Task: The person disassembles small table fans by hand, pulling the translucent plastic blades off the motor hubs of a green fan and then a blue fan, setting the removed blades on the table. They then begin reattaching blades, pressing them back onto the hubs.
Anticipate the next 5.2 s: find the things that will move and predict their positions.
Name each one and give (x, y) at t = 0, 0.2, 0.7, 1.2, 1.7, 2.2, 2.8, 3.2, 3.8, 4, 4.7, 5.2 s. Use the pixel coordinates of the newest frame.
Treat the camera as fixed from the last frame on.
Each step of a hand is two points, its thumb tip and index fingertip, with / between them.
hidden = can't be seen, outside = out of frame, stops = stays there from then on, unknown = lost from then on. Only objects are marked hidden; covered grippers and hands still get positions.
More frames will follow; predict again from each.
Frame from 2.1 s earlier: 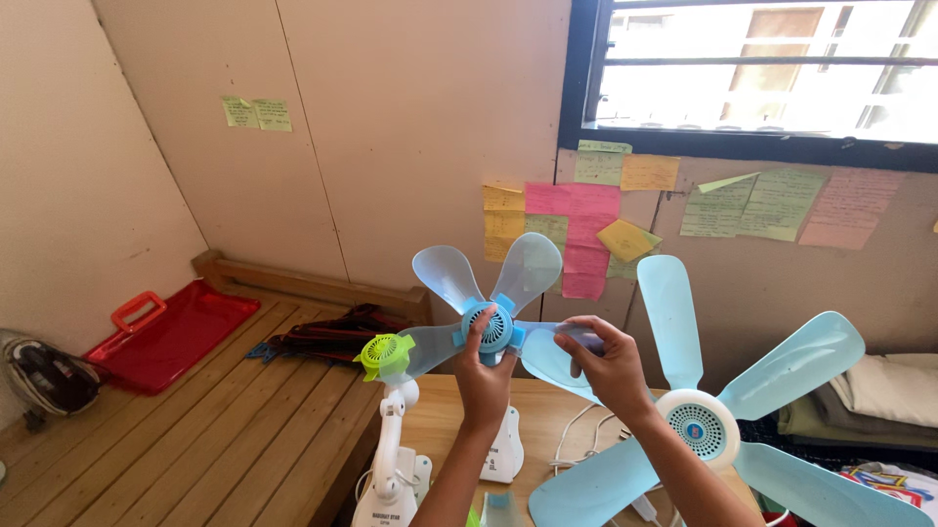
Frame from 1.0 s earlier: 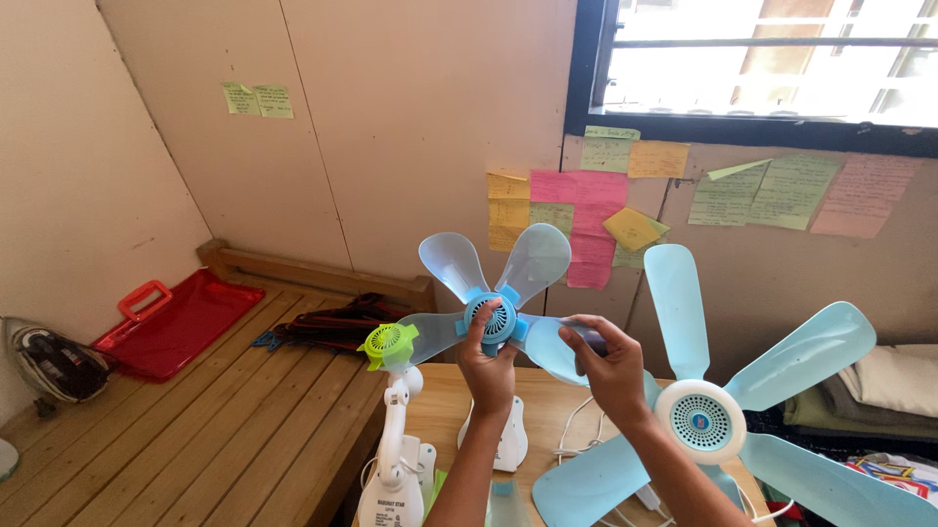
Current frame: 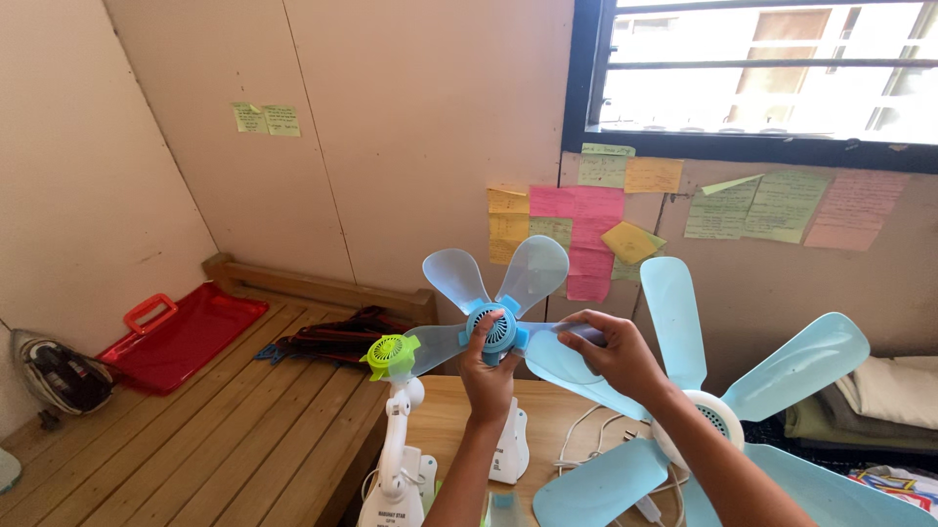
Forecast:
translucent blue fan blade: (564, 340) (563, 338) (562, 346) (563, 343) (563, 348) (568, 351) (579, 387) (553, 456) outside outside stops
left hand: (530, 336)/(502, 305) (532, 338)/(504, 306) (524, 339)/(497, 306) (529, 339)/(503, 308) (529, 341)/(503, 308) (528, 348)/(506, 311) (524, 350)/(476, 301) (529, 355)/(475, 304) (530, 364)/(469, 311) (530, 365)/(471, 312) (529, 378)/(479, 328) (515, 371)/(484, 341)
right hand: (561, 341)/(557, 334) (562, 343)/(558, 336) (562, 347)/(558, 335) (563, 345)/(558, 334) (567, 350)/(562, 339) (572, 354)/(566, 339) (609, 376)/(591, 373) (573, 461)/(561, 448) outside/(538, 522) outside outside/(534, 514) outside/(537, 508)

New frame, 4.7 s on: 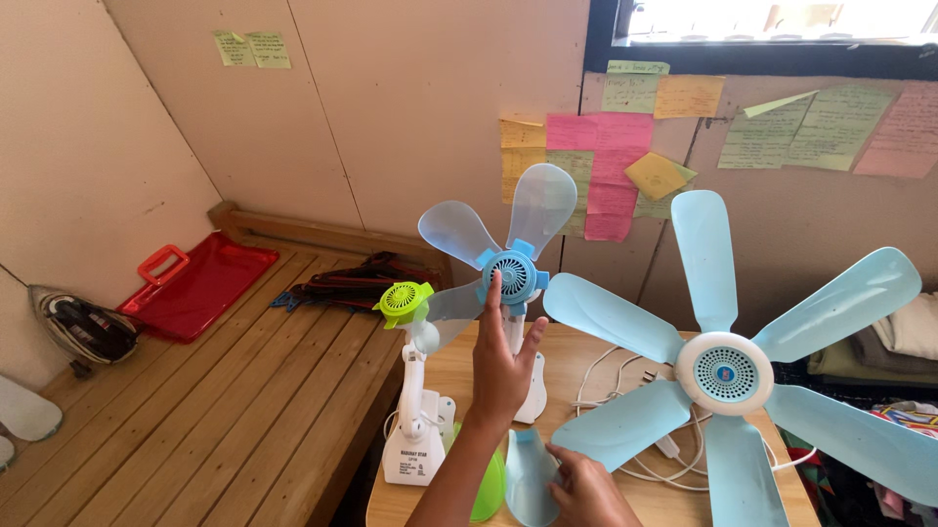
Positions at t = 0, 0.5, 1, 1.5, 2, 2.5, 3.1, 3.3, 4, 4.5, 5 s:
translucent blue fan blade: (542, 205) (542, 205) (576, 224) (588, 260) (591, 280) stops
left hand: (545, 321)/(493, 273) (531, 315)/(499, 285) (529, 299)/(487, 260) (549, 302)/(498, 236) (540, 299)/(524, 245) (536, 297)/(529, 250) stops
right hand: (552, 487)/(548, 445) (549, 490)/(551, 439) (584, 330)/(592, 272) (589, 244)/(604, 187) (586, 270)/(586, 258) (584, 269)/(582, 267) (589, 271)/(586, 265) (591, 272)/(590, 265) (589, 272)/(579, 259) stops

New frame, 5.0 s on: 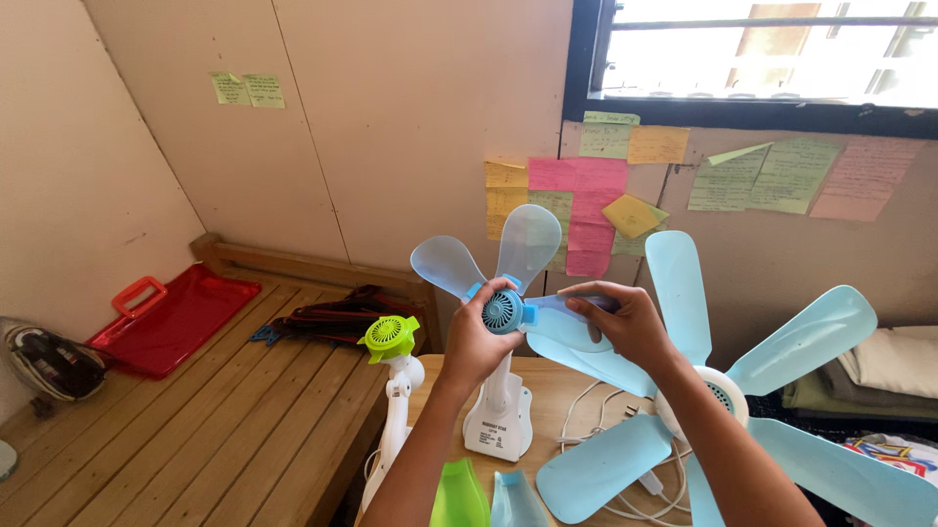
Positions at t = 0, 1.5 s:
right hand: (572, 308)/(564, 297) (596, 317)/(593, 311)

